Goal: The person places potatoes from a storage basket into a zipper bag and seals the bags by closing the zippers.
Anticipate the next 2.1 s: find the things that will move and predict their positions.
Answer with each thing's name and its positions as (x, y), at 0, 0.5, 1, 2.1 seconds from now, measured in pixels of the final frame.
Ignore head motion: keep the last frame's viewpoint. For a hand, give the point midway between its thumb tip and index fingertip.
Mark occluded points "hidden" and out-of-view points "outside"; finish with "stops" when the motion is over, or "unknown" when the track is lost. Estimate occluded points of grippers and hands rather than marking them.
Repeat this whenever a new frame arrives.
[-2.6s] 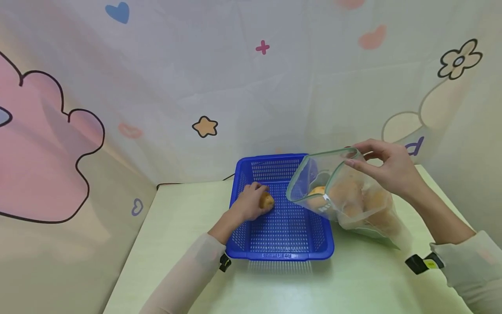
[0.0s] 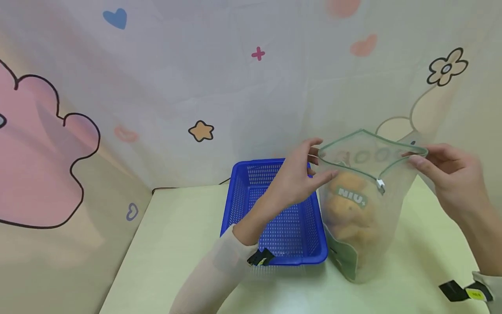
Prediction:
clear zipper bag of potatoes: (362, 206) (370, 202) (366, 192) (383, 189)
left hand: (326, 156) (368, 199) (374, 207) (330, 153)
right hand: (403, 157) (399, 156) (366, 139) (414, 134)

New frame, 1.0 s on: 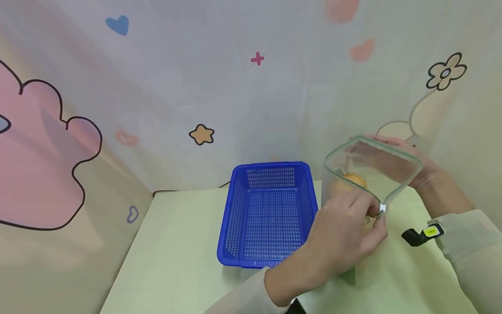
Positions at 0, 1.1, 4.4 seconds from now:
clear zipper bag of potatoes: (364, 196) (380, 193) (390, 234)
left hand: (371, 211) (329, 157) (362, 234)
right hand: (364, 143) (411, 138) (414, 216)

